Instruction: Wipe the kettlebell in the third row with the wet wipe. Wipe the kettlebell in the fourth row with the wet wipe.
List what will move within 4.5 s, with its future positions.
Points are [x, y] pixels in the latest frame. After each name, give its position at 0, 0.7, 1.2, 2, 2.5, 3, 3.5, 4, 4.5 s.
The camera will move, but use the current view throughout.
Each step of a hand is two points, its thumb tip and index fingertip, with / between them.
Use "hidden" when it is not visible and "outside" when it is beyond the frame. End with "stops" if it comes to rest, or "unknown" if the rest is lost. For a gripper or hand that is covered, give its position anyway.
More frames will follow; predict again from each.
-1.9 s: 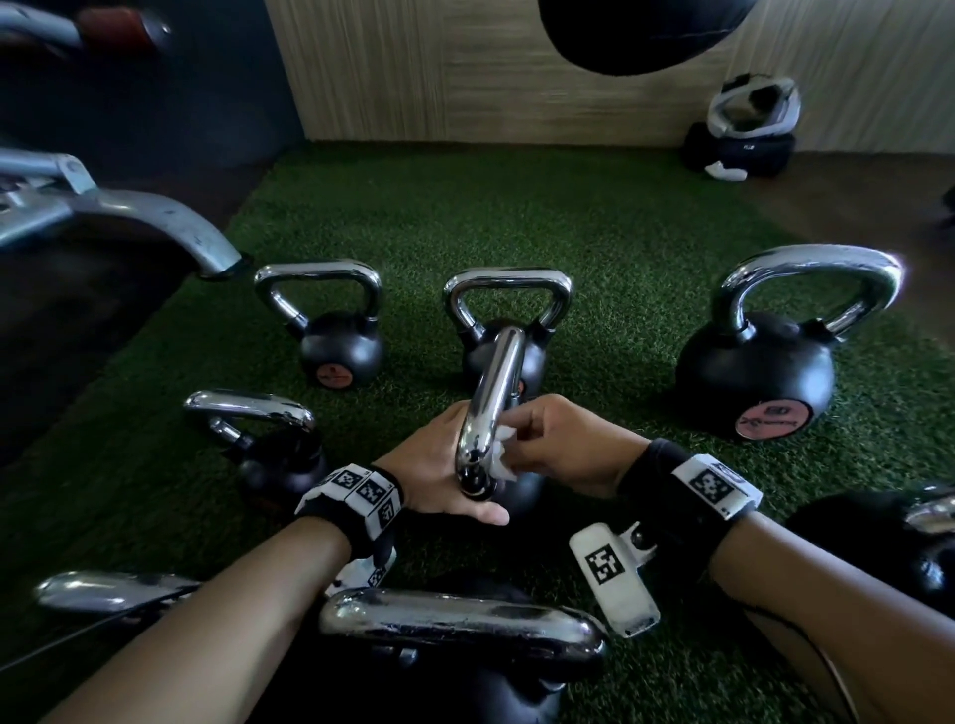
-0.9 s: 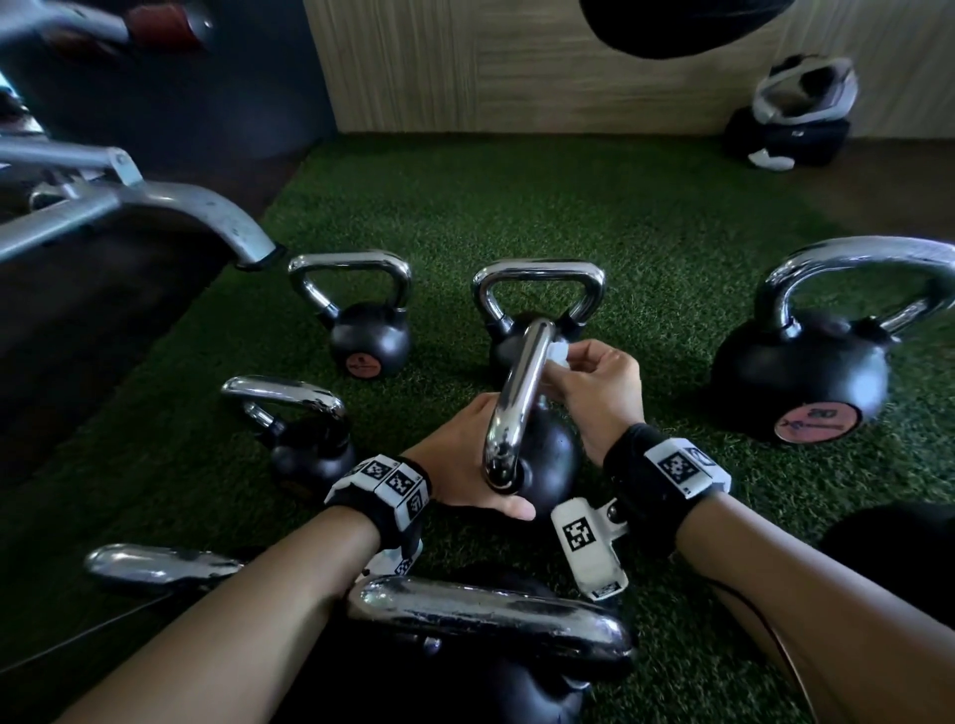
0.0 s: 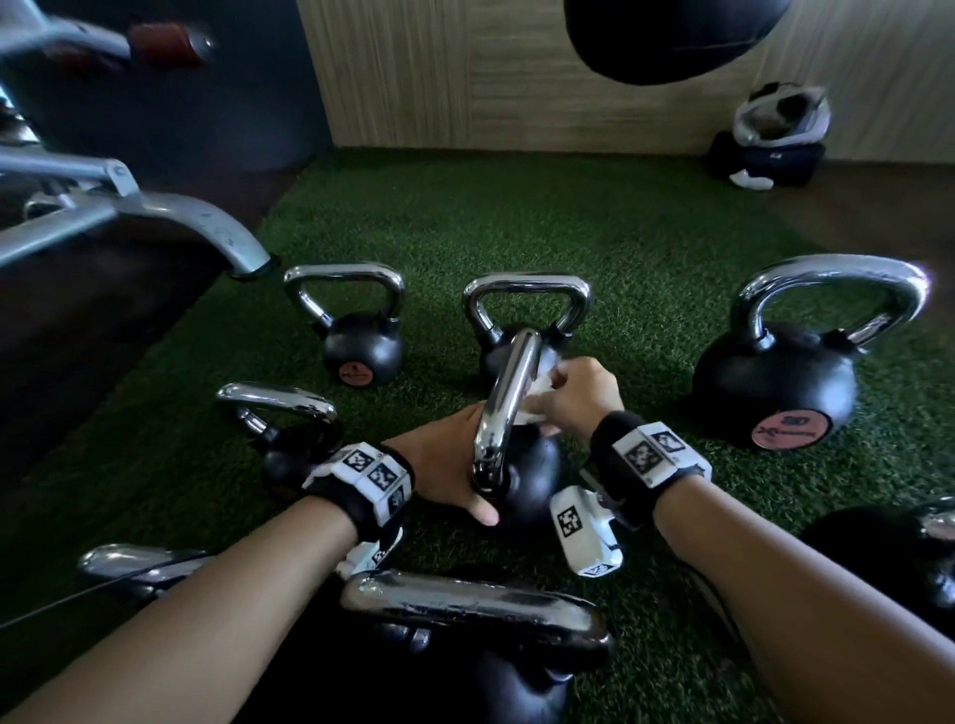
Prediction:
white wet wipe: [536, 400] [557, 344] [605, 376] [562, 483] [574, 604] [554, 582] [473, 607] [508, 614] [615, 665]
medium black kettlebell with chrome handle: [477, 649] [477, 649] [477, 649] [477, 649] [477, 649] [476, 645] [469, 665] [460, 677] [466, 696]
left hand: [498, 513]/[516, 426] [494, 450]/[486, 415] [455, 402]/[517, 346] [349, 549]/[409, 520] [394, 698]/[414, 569] outside/[441, 606] outside/[442, 598] outside/[444, 599] outside/[443, 593]
right hand: [520, 404]/[543, 398] [545, 355]/[519, 343] [585, 422]/[574, 377] [548, 486]/[530, 467] [579, 618]/[566, 570] [596, 602]/[552, 565] [474, 609]/[453, 553] [513, 606]/[507, 600] [605, 651]/[603, 652]

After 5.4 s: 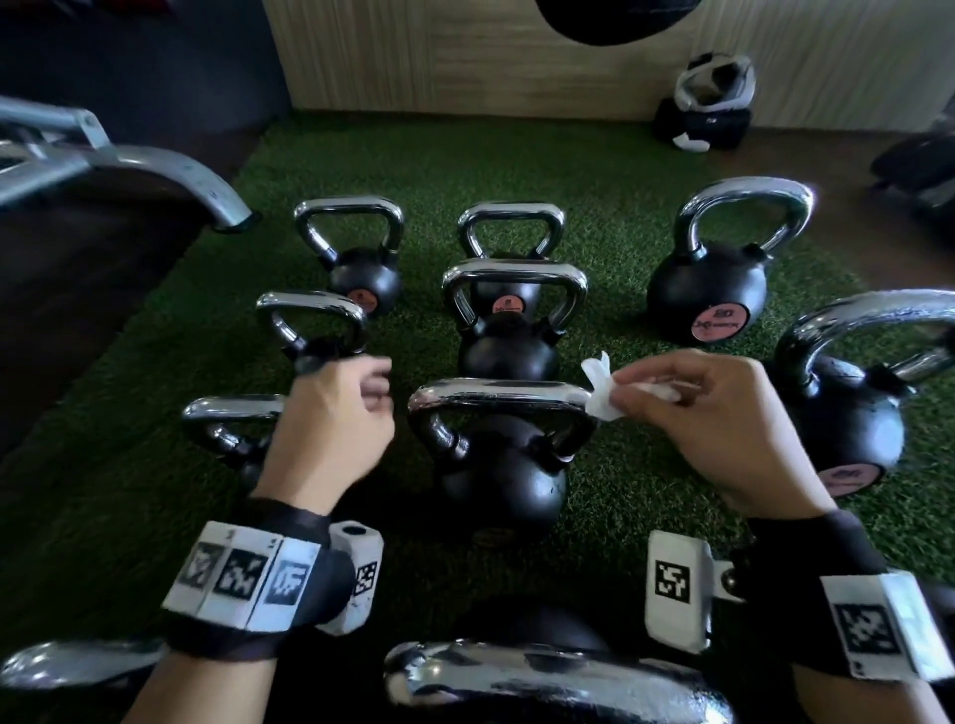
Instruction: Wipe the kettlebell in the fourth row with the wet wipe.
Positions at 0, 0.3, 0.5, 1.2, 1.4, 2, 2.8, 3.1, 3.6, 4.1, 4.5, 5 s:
white wet wipe: [604, 390] [511, 346] [526, 343] [531, 392] [469, 384] [406, 427] [493, 399] [506, 395] [508, 385] [528, 368] [524, 421] [530, 491]
medium black kettlebell with chrome handle: [501, 458] [501, 458] [501, 458] [514, 455] [508, 453] [500, 456] [525, 444] [530, 443] stops
left hand: [385, 401]/[398, 365] [503, 302]/[522, 338] [503, 318]/[537, 333] [528, 388]/[533, 393] [456, 375]/[474, 362] [395, 411]/[418, 403] [502, 390]/[465, 417] [510, 399]/[505, 420] [509, 383]/[495, 403] [512, 373]/[525, 349] [532, 417]/[528, 405] [532, 502]/[524, 490]
right hand: [610, 395]/[617, 380] [533, 337]/[543, 322] [506, 337]/[531, 303] [544, 459]/[549, 430] [544, 459]/[549, 434] [542, 470]/[547, 436] [595, 523]/[570, 501] [520, 454]/[531, 406] [504, 460]/[530, 423] [503, 457]/[520, 408] [503, 459]/[518, 409] [517, 457]/[533, 423]

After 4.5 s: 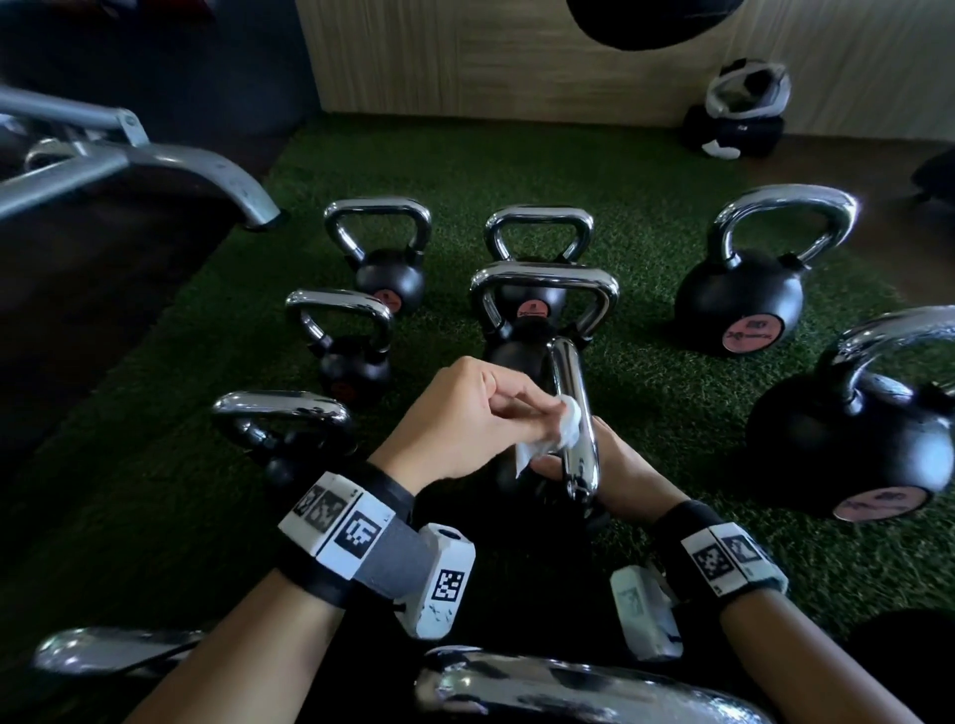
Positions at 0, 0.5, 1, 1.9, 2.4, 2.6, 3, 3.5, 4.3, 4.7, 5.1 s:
white wet wipe: [555, 428] [560, 500] [541, 488] [604, 359] [581, 386] [576, 350] [571, 340] [563, 381] [556, 453] [552, 480] [543, 430]
left hand: [564, 424]/[560, 412] [562, 512]/[554, 500] [550, 491]/[543, 466] [523, 417]/[525, 388] [601, 515]/[539, 419] [583, 496]/[543, 426] [577, 512]/[547, 402] [567, 498]/[566, 424] [561, 509]/[574, 449] [553, 528]/[572, 454] [554, 537]/[553, 427]
right hand: [527, 465]/[542, 415] [544, 465]/[560, 430] [549, 469]/[553, 450] [611, 369]/[612, 353] [570, 387]/[582, 410] [571, 354]/[568, 360] [590, 363]/[578, 342] [574, 398]/[564, 385] [558, 450]/[540, 434] [544, 475]/[530, 471] [553, 446]/[544, 431]

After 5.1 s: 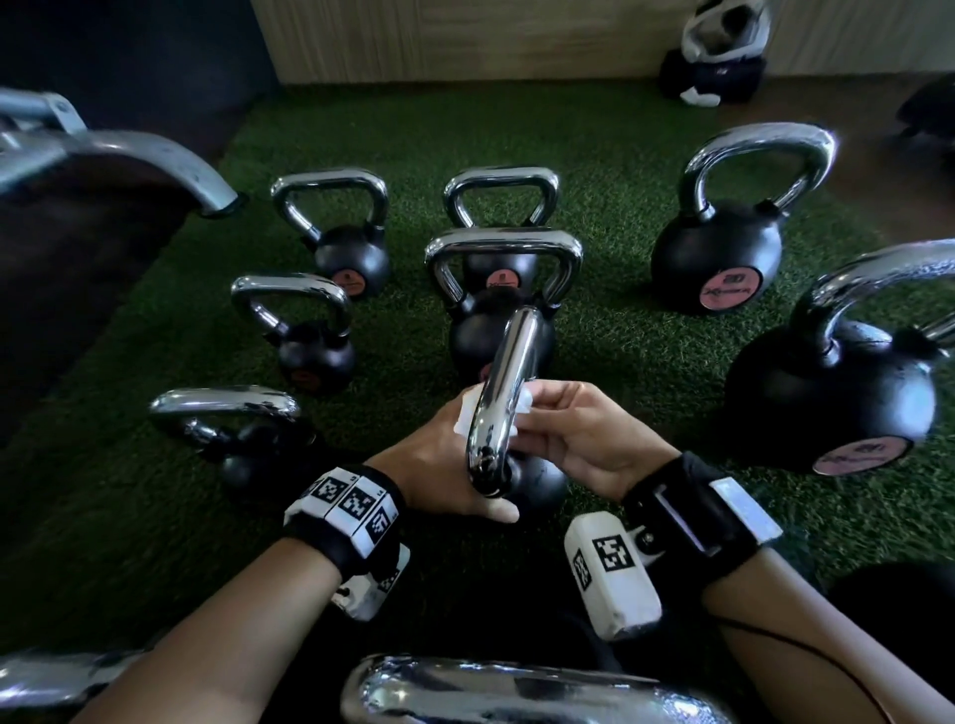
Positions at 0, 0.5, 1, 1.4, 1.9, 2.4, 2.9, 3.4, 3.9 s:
white wet wipe: [500, 406] [537, 381] [545, 341] [538, 345] [582, 356] [556, 360] [563, 406] [665, 442] [586, 686]
medium black kettlebell with chrome handle: [506, 425] [511, 426] [515, 425] [514, 424] [511, 428] [511, 428] [519, 444] [507, 447] [507, 447]
larger black kettlebell with chrome handle: [530, 693] [530, 693] [530, 693] [530, 693] [530, 693] [530, 693] [530, 693] [530, 693] outside
left hand: [521, 516]/[518, 402] [523, 518]/[515, 395] [517, 515]/[492, 374] [519, 513]/[498, 380] [462, 436]/[471, 371] [496, 459]/[509, 370] [445, 423]/[530, 343] [347, 462]/[425, 397] outside
right hand: [511, 422]/[502, 408] [531, 393]/[533, 379] [522, 354]/[546, 357] [524, 354]/[546, 363] [575, 364]/[583, 353] [505, 397]/[513, 368] [550, 441]/[565, 393] [663, 464]/[666, 453] outside/[614, 681]

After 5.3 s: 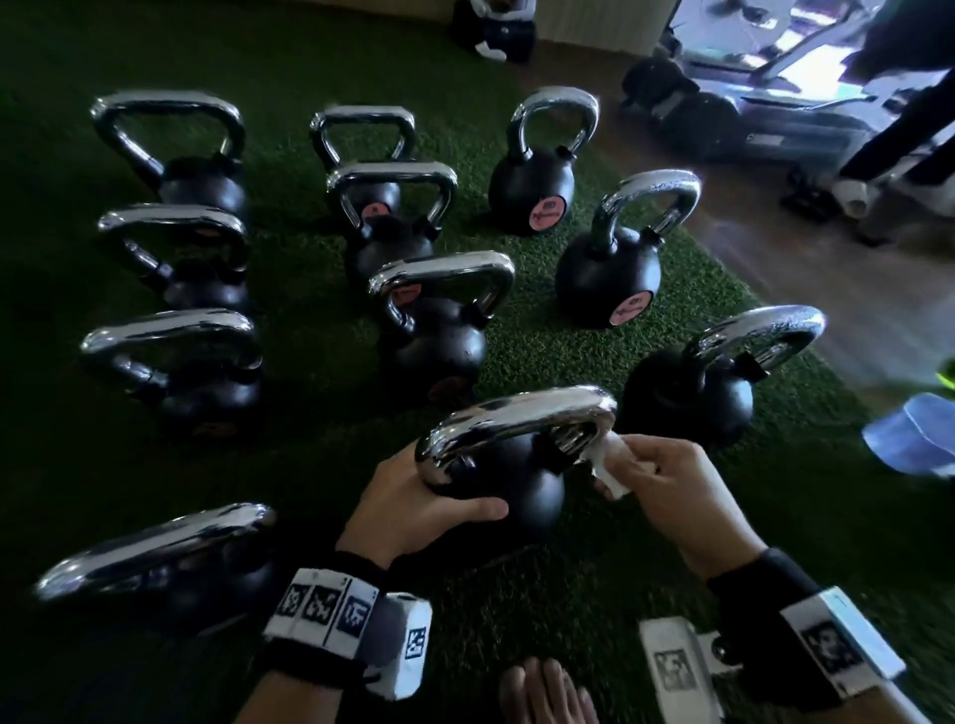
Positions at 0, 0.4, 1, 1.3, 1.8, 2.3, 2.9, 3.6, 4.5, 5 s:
white wet wipe: [609, 463] [579, 502] [600, 499] [585, 406] [525, 410] [457, 430] [440, 485] [476, 409] [520, 395] [567, 541]
larger black kettlebell with chrome handle: [506, 467] [506, 457] [506, 457] [526, 470] [507, 470] [501, 467] [505, 467] [497, 450] [507, 452] [497, 443]
left hand: [506, 509]/[476, 461] [507, 492]/[518, 518] [576, 504]/[584, 485] [571, 428]/[578, 388] [516, 411]/[520, 382] [433, 433]/[431, 405] [445, 483]/[423, 452] [467, 419]/[461, 392] [510, 402]/[496, 378] [563, 540]/[550, 515]
right hand: [603, 443]/[598, 473] [603, 534]/[572, 510] [589, 531]/[622, 475] [549, 463]/[560, 420] [535, 448]/[541, 429] [535, 448]/[541, 431] [539, 459]/[548, 440] [484, 444]/[488, 418] [510, 451]/[503, 439] [496, 452]/[495, 424]

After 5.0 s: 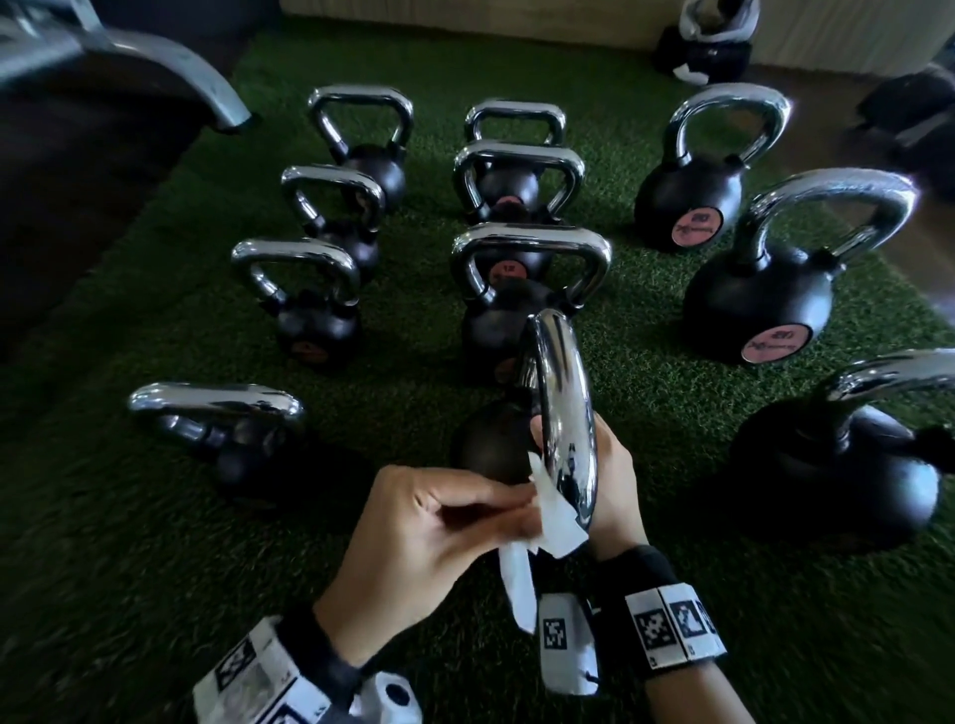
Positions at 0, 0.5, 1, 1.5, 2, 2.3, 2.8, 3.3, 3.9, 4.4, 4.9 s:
white wet wipe: [543, 530] [515, 505] [502, 351] [574, 337] [605, 388] [589, 376] [584, 342] [590, 288] [530, 334] [558, 414] [448, 463]
larger black kettlebell with chrome handle: [540, 433] [539, 439] [546, 457] [546, 457] [548, 446] [542, 430] [536, 409] [535, 392] [523, 380] [527, 400] [517, 426]
left hand: [537, 526]/[537, 497] [506, 501]/[513, 473] [483, 337]/[492, 329] [485, 330]/[525, 337] [584, 536]/[525, 403] [562, 513]/[534, 403] [551, 494]/[550, 407] [543, 471]/[544, 397] [539, 444]/[546, 384] [546, 470]/[544, 381] [530, 539]/[524, 516]
right hand: [532, 439]/[540, 409] [536, 432]/[540, 413] [531, 413]/[550, 309] [574, 361]/[592, 333] [588, 414]/[600, 375] [573, 381]/[571, 363] [572, 337]/[570, 331] [599, 307]/[588, 279] [560, 396]/[537, 357] [572, 447]/[563, 403] [518, 488]/[496, 495]

